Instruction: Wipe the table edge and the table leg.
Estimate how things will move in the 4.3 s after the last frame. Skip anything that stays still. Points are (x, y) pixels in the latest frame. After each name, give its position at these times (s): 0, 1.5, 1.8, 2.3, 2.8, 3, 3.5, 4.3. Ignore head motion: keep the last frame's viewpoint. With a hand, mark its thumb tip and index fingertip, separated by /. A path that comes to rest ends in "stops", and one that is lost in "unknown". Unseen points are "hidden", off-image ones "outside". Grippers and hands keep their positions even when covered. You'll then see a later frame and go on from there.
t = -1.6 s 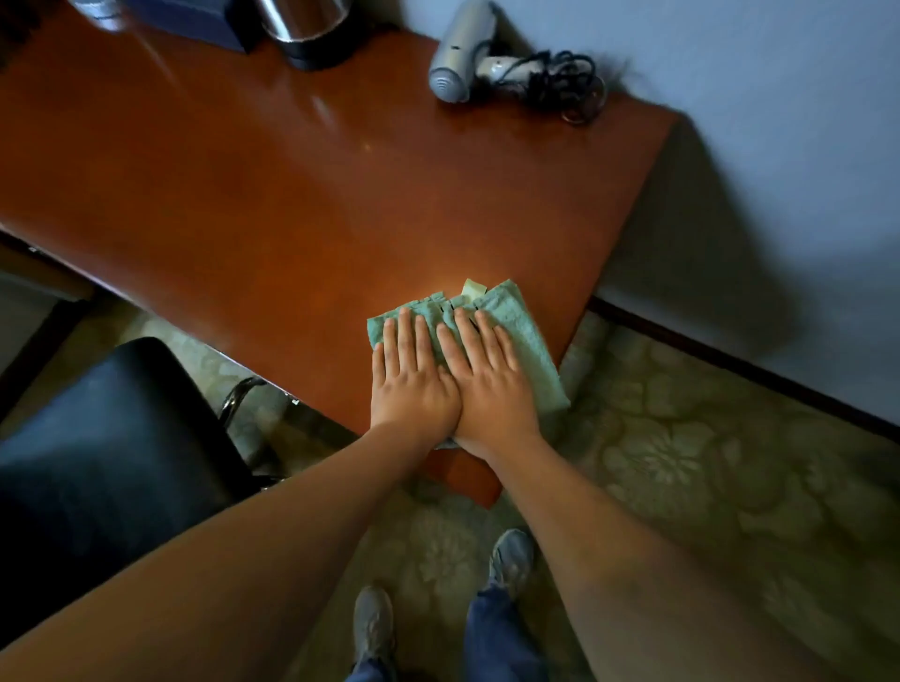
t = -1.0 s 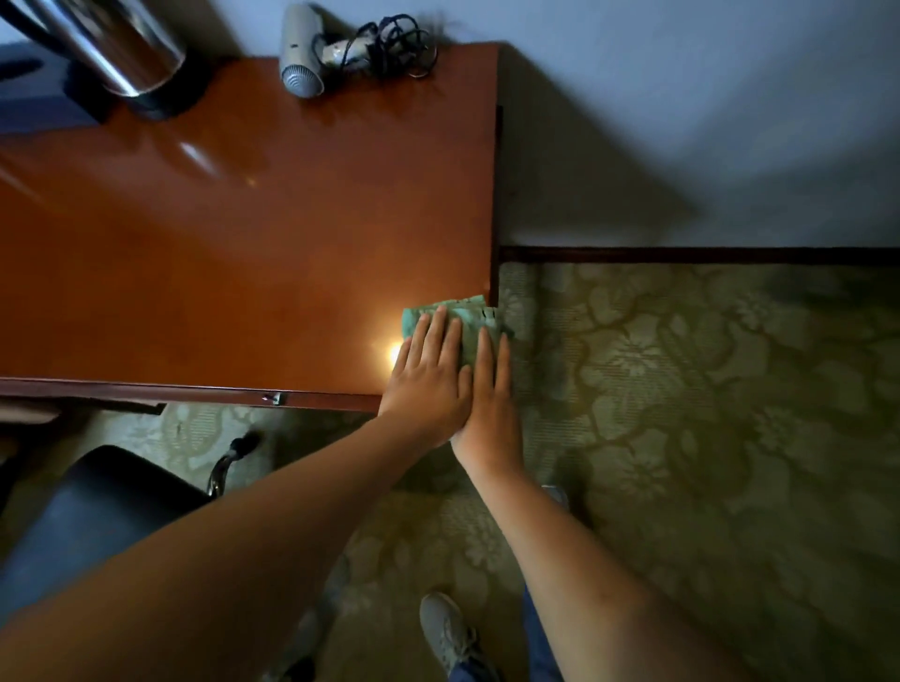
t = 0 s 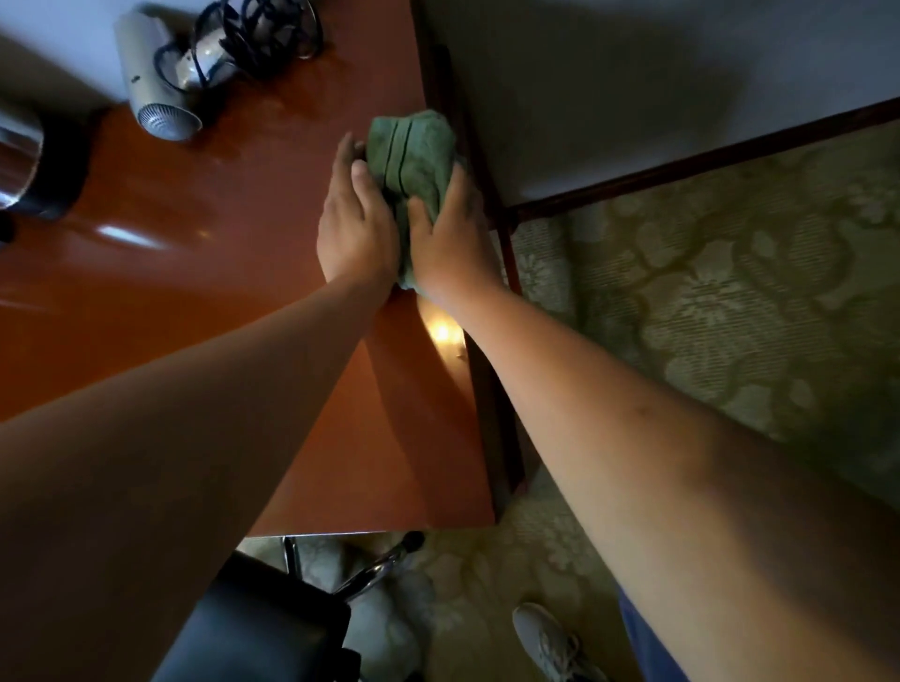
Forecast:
green cleaning cloth: (408, 176) (486, 330) (447, 111) (452, 134) (456, 162) (420, 15) (442, 73) (481, 221)
left hand: (359, 167)/(350, 135) (404, 177)/(387, 146) (401, 177)/(384, 143) (406, 174)/(390, 133) stops
right hand: (415, 201)/(460, 166) (492, 340)/(477, 333) (464, 135)/(450, 128) (463, 150)/(449, 133) (461, 181)/(437, 173) (421, 25)/(409, 45) (442, 83)/(426, 86) (488, 234)/(500, 225)

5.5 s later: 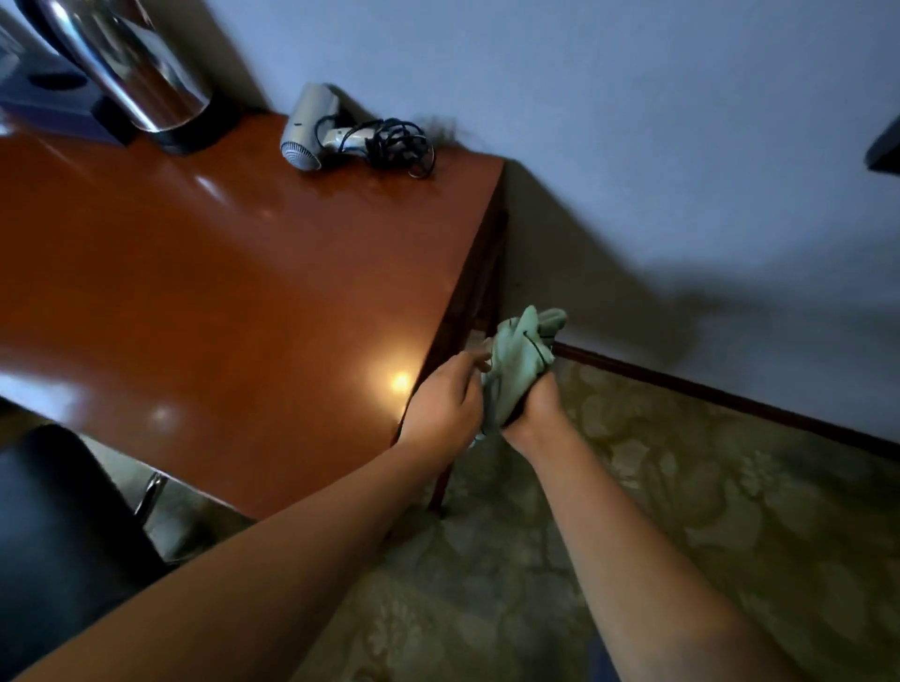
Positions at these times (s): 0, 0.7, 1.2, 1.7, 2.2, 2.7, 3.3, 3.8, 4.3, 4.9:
green cleaning cloth: (516, 363) (544, 291) (523, 288) (506, 285) (500, 304) (493, 280) (498, 322) (497, 268) (484, 341) (484, 369)
left hand: (478, 364)/(490, 348) (512, 318)/(509, 313) unknown
right hand: (530, 344)/(492, 348) (551, 298)/(544, 295) unknown

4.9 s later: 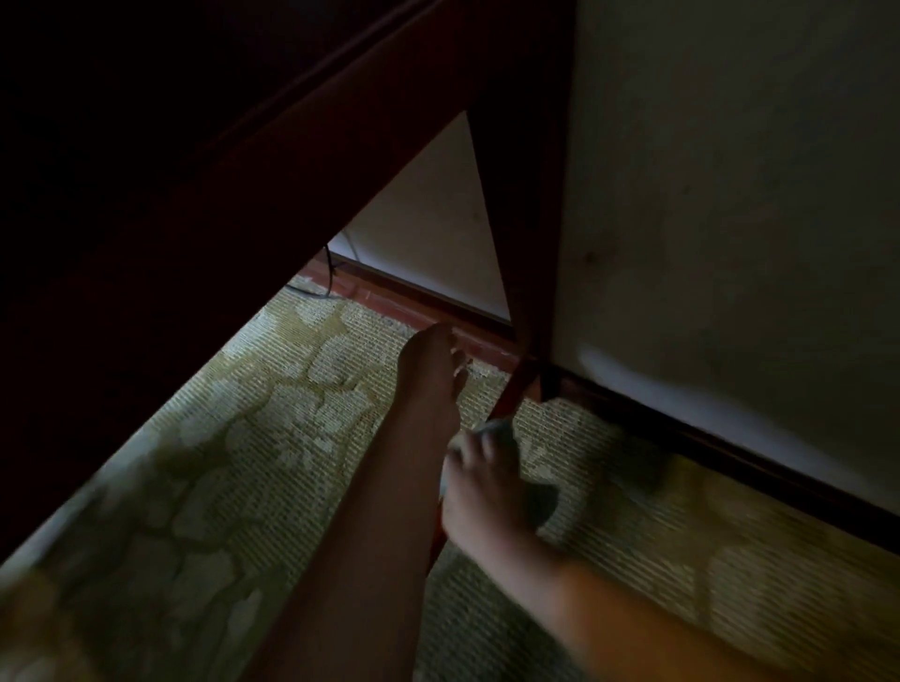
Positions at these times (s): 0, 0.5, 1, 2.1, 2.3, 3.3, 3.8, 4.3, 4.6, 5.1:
green cleaning cloth: (495, 439) (478, 402) (447, 466) (403, 589) (434, 496) (354, 652) (438, 538) (390, 649) (385, 424) (378, 275)
left hand: (454, 333)/(464, 331) (456, 371)/(468, 376) (414, 403)/(421, 411) (428, 417)/(425, 429) (409, 437)/(407, 447) unknown
right hand: (448, 491)/(440, 454) (494, 402)/(497, 379) (441, 445)/(444, 435) (403, 631)/(402, 582) (448, 495)/(444, 473) outside/(331, 676) (442, 544)/(455, 516) (389, 611)/(397, 593) (404, 385)/(359, 381) (373, 233)/(307, 214)

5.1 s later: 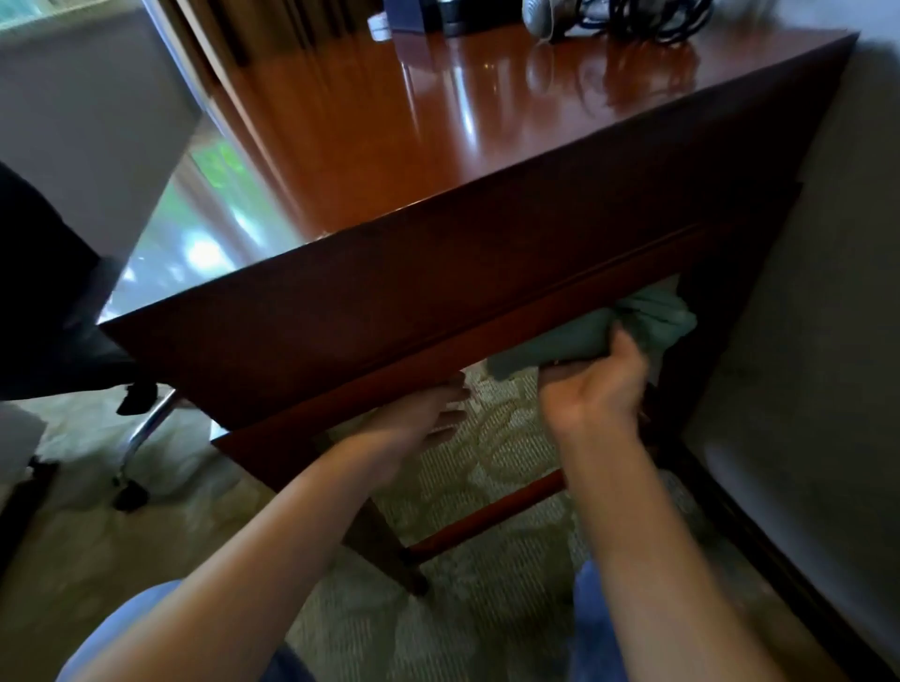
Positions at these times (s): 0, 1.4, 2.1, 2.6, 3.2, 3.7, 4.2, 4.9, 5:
green cleaning cloth: (598, 332) (356, 447) (351, 446) (381, 498) (390, 507) (383, 557) (386, 536) (379, 535) (385, 549)
left hand: (462, 385)/(470, 380) (266, 425)/(252, 447) (271, 432)/(283, 433) (270, 445)/(280, 427) (271, 473)/(290, 444) (275, 479)/(291, 445) (261, 480)/(261, 429) (309, 547)/(269, 487) (316, 564)/(278, 505)
right hand: (605, 317)/(580, 295) (353, 434)/(345, 410) (353, 444)/(387, 403) (377, 504)/(383, 473) (390, 508)/(385, 473) (386, 551)/(401, 523) (390, 537)/(406, 505) (366, 541)/(404, 510) (371, 545)/(405, 523)

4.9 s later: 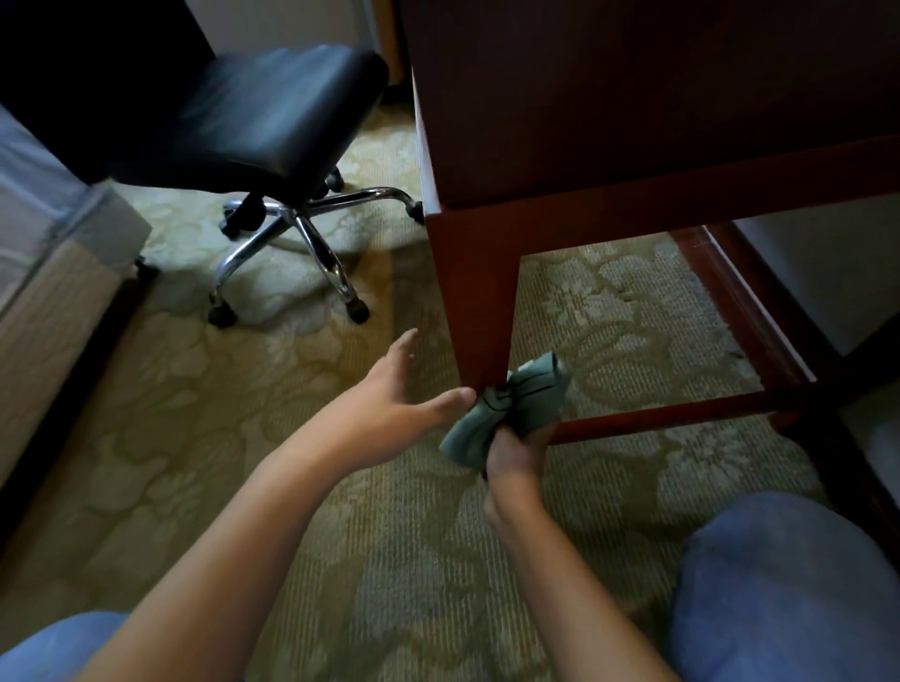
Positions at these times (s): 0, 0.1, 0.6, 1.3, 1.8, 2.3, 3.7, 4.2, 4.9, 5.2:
green cleaning cloth: (506, 408) (505, 424) (473, 354) (438, 394) (368, 436) (371, 374) (469, 417) (423, 290) (450, 422) (460, 426)
left hand: (476, 390)/(418, 319) (472, 411)/(420, 342) (426, 401)/(401, 337) (388, 372)/(393, 337) (376, 352)/(349, 322) (366, 342)/(361, 320) (447, 380)/(445, 383) (424, 232)/(443, 235) (482, 372)/(489, 391) (449, 386)/(468, 394)
right hand: (495, 409)/(535, 391) (495, 415)/(527, 406) (470, 382)/(503, 340) (441, 394)/(475, 361) (386, 419)/(364, 406) (392, 369)/(387, 360) (517, 288)/(475, 306) (530, 282)/(516, 258) (505, 385)/(491, 389) (483, 379)/(469, 391)

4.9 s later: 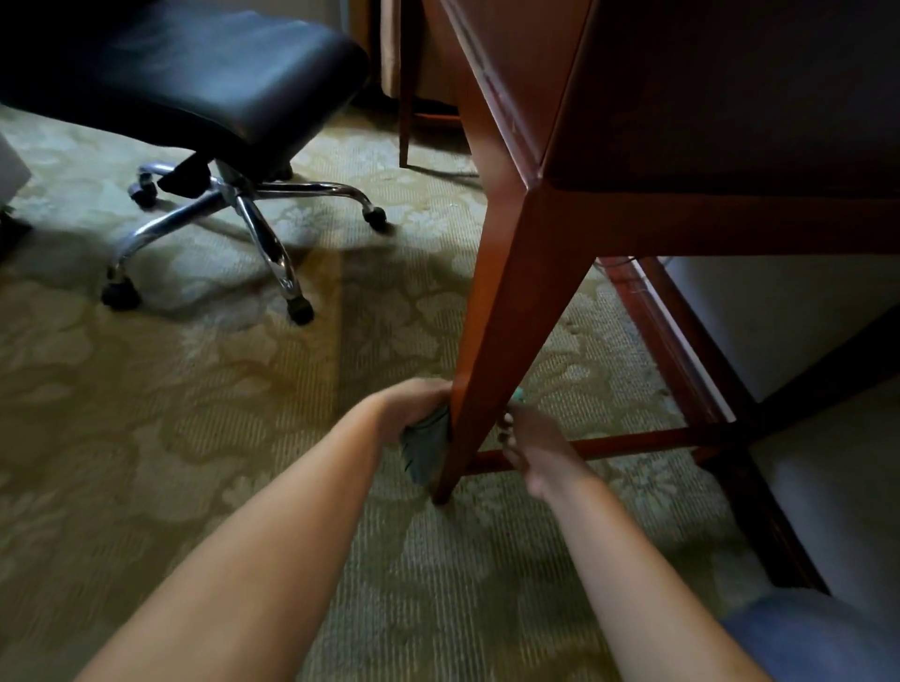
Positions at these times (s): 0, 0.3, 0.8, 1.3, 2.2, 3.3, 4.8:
green cleaning cloth: (427, 439) (437, 444) (488, 254) (558, 40) outside outside outside
left hand: (469, 386)/(471, 407) (430, 398)/(447, 409) (444, 167)/(479, 156) outside outside outside outside
right hand: (497, 401)/(480, 405) (489, 392)/(468, 404) (528, 250)/(505, 253) outside outside outside outside

